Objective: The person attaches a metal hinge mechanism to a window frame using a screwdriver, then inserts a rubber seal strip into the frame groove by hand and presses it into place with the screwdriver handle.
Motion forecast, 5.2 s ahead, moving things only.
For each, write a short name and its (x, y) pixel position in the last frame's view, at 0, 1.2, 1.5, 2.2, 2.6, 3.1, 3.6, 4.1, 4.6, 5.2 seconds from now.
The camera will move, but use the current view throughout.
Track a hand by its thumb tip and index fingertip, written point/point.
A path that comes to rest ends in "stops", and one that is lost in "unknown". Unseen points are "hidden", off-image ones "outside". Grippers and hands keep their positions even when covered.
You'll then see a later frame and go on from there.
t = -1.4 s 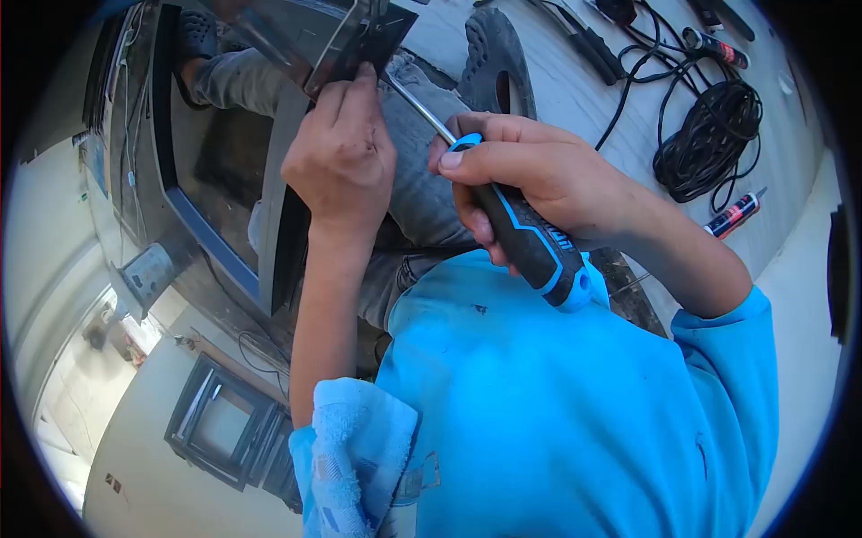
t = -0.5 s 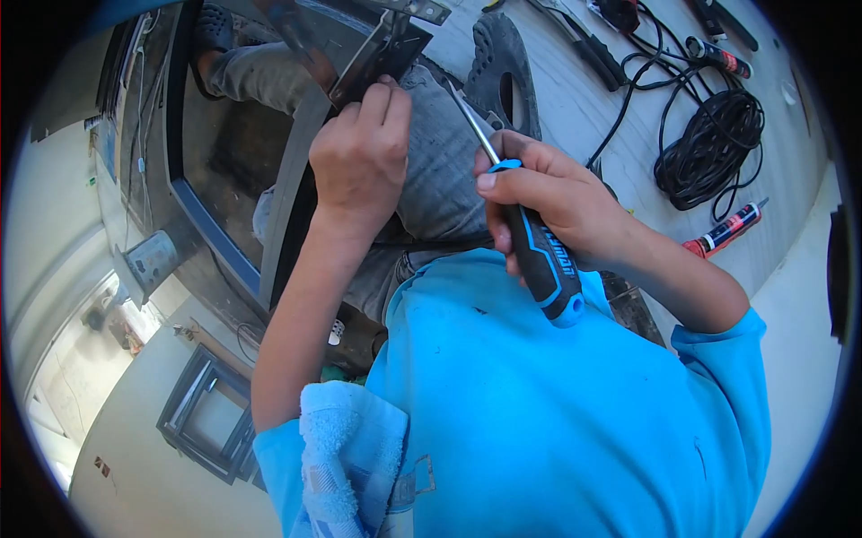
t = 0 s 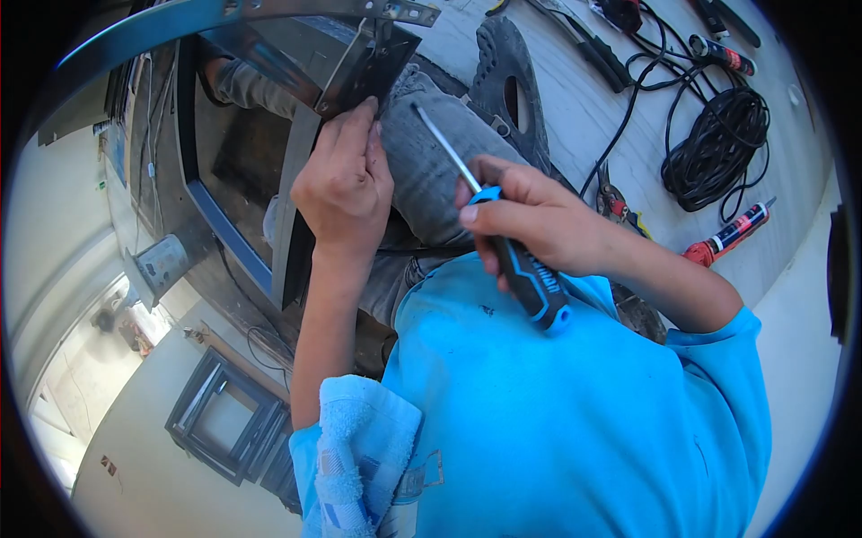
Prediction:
black and blue screwdriver: (505, 242) (440, 223) (493, 245) (498, 218) (498, 83) (460, 46) (461, 75) (463, 64) (511, 73) (453, 77)
dark gray window frame with metal hinge: (294, 175) (288, 188) (291, 199) (294, 184) (293, 179) (292, 176) (289, 166) (293, 165) (286, 183) (297, 217)
black rubber seal strip: (424, 250) (411, 258) (408, 260) (419, 257) (422, 249) (441, 231) (465, 208) (469, 206) (444, 242) (428, 283)
left hand: (374, 125)/(373, 102) (373, 121)/(371, 108) (377, 127)/(379, 114) (377, 134)/(374, 106) (371, 142)/(362, 116) (383, 93)/(377, 85) (382, 90)/(377, 78) (410, 62)/(398, 40) (379, 116)/(371, 94) (376, 127)/(367, 113)
right hand: (456, 216)/(453, 207) (375, 181)/(388, 197) (437, 212)/(454, 220) (447, 191)/(449, 178) (460, 87)/(465, 84) (416, 46)/(409, 41) (426, 84)/(407, 39) (444, 75)/(411, 35) (473, 81)/(468, 64) (423, 106)/(405, 26)

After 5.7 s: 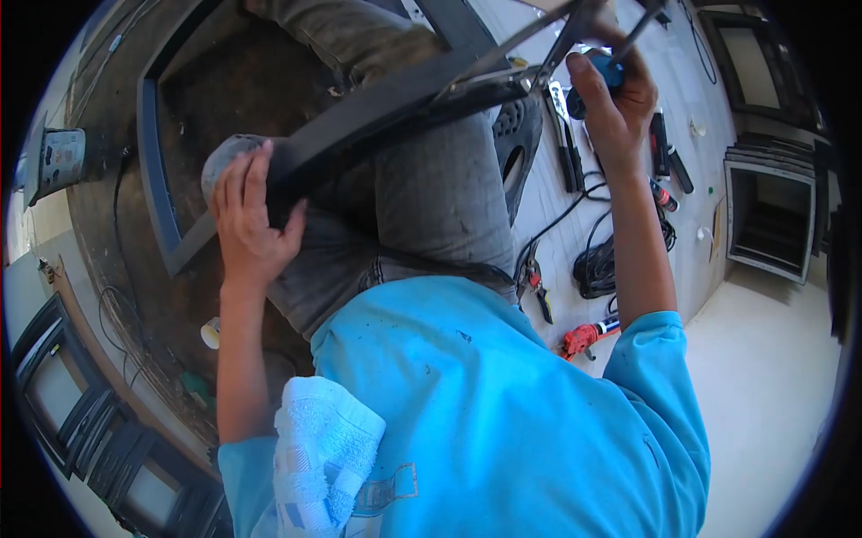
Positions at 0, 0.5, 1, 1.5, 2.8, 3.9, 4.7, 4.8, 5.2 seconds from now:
black and blue screwdriver: (603, 70) outside hidden hidden hidden (736, 140) (703, 122) (697, 124) (676, 173)
dark gray window frame with metal hinge: (343, 134) (307, 128) (143, 64) (68, 92) hidden (515, 82) (599, 97) (612, 97) (548, 93)
black rubber seal strip: (444, 265) (444, 265) (444, 265) (444, 265) (444, 265) (444, 265) (444, 265) (554, 236) (551, 237)
left hand: (298, 199)/(270, 141) (265, 207)/(242, 135) (121, 239)/(87, 141) unknown
right hand: (571, 59)/(577, 27) outside unknown

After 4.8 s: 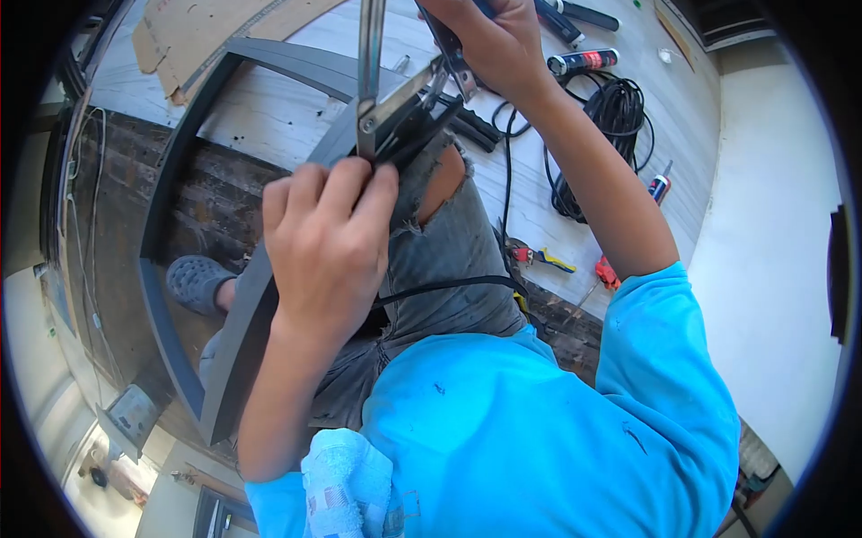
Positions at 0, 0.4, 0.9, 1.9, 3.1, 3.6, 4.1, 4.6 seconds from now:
black and blue screwdriver: (474, 11) (529, 81) (443, 131) hidden hidden (387, 167) (376, 169) (395, 176)
dark gray window frame with metal hinge: (323, 161) (277, 247) (280, 261) (279, 269) (273, 271) stops
black rubber seal strip: (444, 284) (441, 287) (450, 316) (434, 331) stops
left hand: (373, 198)/(382, 169) (383, 178)/(386, 157) (387, 185)/(401, 163) (394, 187)/(394, 169) (378, 198)/(384, 182) (368, 209)/(372, 201) (366, 206)/(370, 198) (371, 204)/(370, 193)
right hand: outside/(438, 17) (544, 43)/(552, 4) (461, 69)/(457, 4) (455, 108)/(446, 43) (418, 111)/(402, 47) (380, 130)/(360, 68) (371, 124)/(353, 68) (389, 117)/(361, 75)

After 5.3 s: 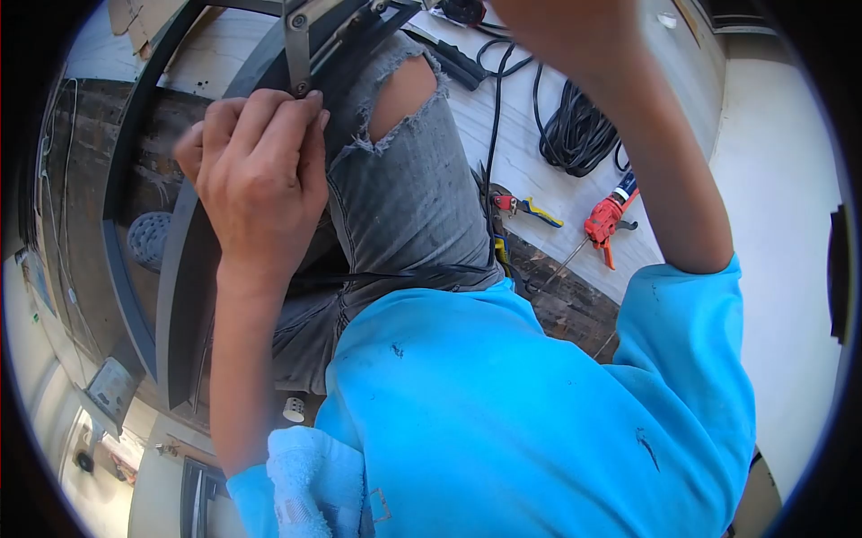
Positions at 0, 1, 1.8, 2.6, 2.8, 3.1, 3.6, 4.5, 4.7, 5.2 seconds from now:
black and blue screwdriver: hidden (332, 48) hidden hidden (313, 102) (298, 85) hidden hidden (297, 94) (277, 130)
dark gray window frame with metal hinge: (195, 208) (188, 235) (184, 239) (178, 255) stops
black rubber seal strip: (411, 272) (414, 270) (386, 285) (368, 294) (369, 294) (370, 292) (367, 291) (376, 295) stops
left hand: (319, 115)/(316, 103) (297, 133)/(309, 112) (295, 134)/(298, 126) (278, 148)/(280, 140) (278, 147)/(281, 136) (276, 150)/(280, 134) (275, 145)/(286, 123) (274, 154)/(283, 136) stops
right hand: outside (323, 15)/outside (260, 27)/outside (242, 39)/outside (298, 70)/(273, 26) (264, 45)/outside unknown

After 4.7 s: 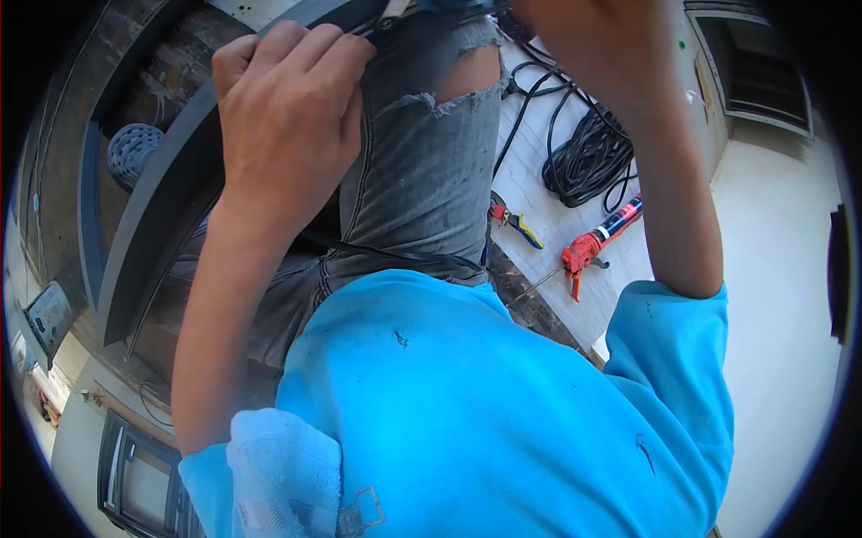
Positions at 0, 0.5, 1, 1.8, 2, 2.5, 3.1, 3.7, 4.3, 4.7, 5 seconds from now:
black and blue screwdriver: (444, 16) (427, 31) (407, 16) (429, 17) (420, 32) (388, 31) (392, 25) hidden hidden (356, 23) (353, 36)
dark gray window frame with metal hinge: (189, 141) (192, 147) (173, 167) (177, 158) (179, 156) (184, 156) (178, 164) (175, 168) (175, 171) stops
black rubber seal strip: (408, 254) (409, 256) (402, 255) (394, 243) (397, 242) (400, 246) (398, 253) (396, 258) (391, 258) (384, 259) (381, 257)
left hand: (346, 73)/(366, 57) (350, 76)/(363, 63) (324, 92)/(336, 73) (351, 66)/(358, 50) (347, 68)/(355, 49) (335, 84)/(349, 66) (323, 91)/(340, 79) (320, 95)/(337, 76) (324, 97)/(340, 78) (320, 96)/(343, 78) (326, 98)/(347, 77)

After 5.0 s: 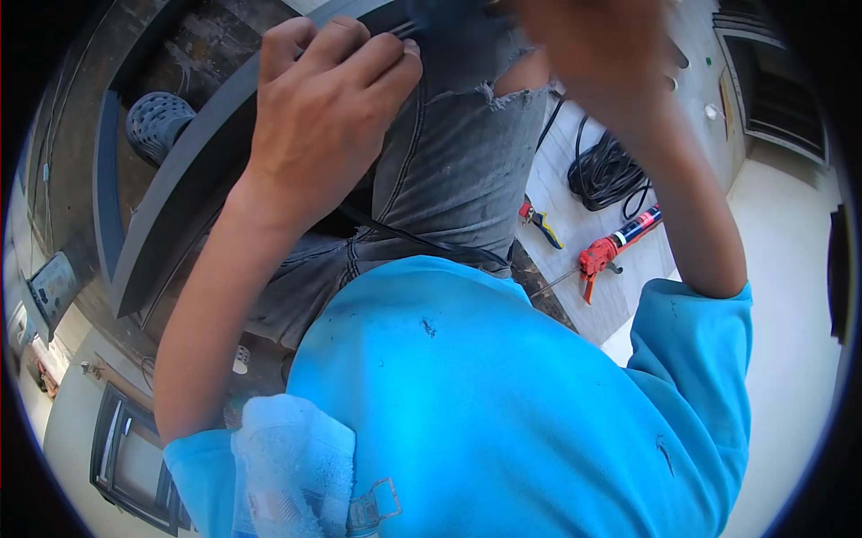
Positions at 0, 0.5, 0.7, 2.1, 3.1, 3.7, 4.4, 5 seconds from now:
black and blue screwdriver: (458, 20) (473, 21) (502, 11) (481, 21) (458, 28) (446, 29) (567, 44) (623, 63)
dark gray window frame with metal hinge: (213, 141) (220, 131) (222, 125) (203, 144) (202, 148) (202, 146) (214, 125) (267, 84)
black rubber seal strip: (428, 243) (439, 244) (443, 244) (445, 241) (432, 245) (431, 245) (450, 242) (480, 240)
left hand: (385, 78)/(410, 60) (385, 81)/(411, 62) (392, 80)/(417, 63) (374, 65)/(378, 56) (364, 78)/(382, 62) (363, 78)/(390, 61) (389, 65)/(410, 43) (453, 32)/(452, 17)

